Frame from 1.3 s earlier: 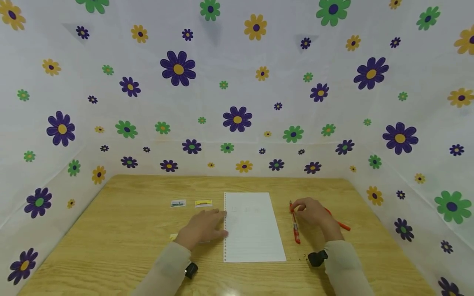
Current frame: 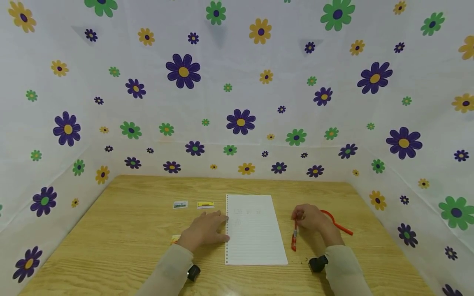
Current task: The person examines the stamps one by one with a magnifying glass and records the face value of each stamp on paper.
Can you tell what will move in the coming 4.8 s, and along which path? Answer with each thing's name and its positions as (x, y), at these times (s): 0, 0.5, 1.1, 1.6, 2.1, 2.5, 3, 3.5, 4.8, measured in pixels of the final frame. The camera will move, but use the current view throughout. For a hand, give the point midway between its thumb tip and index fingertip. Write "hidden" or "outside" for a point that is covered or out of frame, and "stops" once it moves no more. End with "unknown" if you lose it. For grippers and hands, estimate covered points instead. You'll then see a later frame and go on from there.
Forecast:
red pen: (295, 231) (294, 232) (293, 232) (294, 234) (293, 234) (294, 226) (290, 213) (293, 203) (277, 204)
right hand: (295, 219) (294, 220) (294, 221) (295, 222) (294, 222) (293, 218) (289, 210) (285, 207) (262, 210)

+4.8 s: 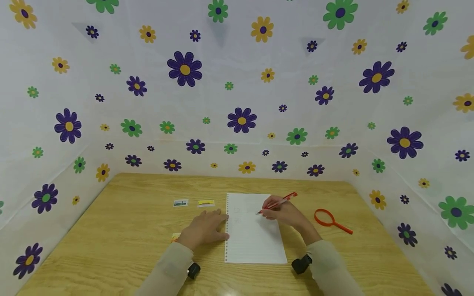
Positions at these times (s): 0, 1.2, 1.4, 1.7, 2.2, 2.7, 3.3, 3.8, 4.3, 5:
red pen: (278, 203) (265, 204) stops
right hand: (263, 209) (249, 211) (250, 209) (251, 210) (251, 211) (251, 210) (251, 213) stops

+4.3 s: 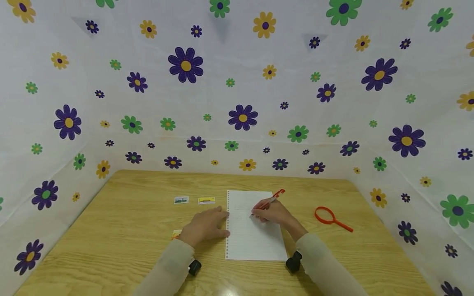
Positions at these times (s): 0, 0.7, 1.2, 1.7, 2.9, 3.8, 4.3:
red pen: (268, 202) (268, 203) (271, 203) (271, 203) (271, 203) (280, 201) (290, 209)
right hand: (254, 209) (253, 212) (256, 211) (256, 210) (256, 210) (266, 207) (278, 204)

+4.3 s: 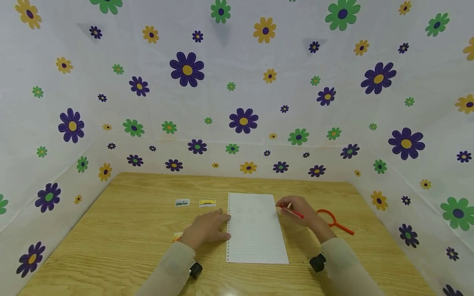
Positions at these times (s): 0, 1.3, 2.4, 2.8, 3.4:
red pen: (290, 211) (302, 217) (300, 223) (300, 223) hidden
right hand: (278, 206) (296, 208) stops

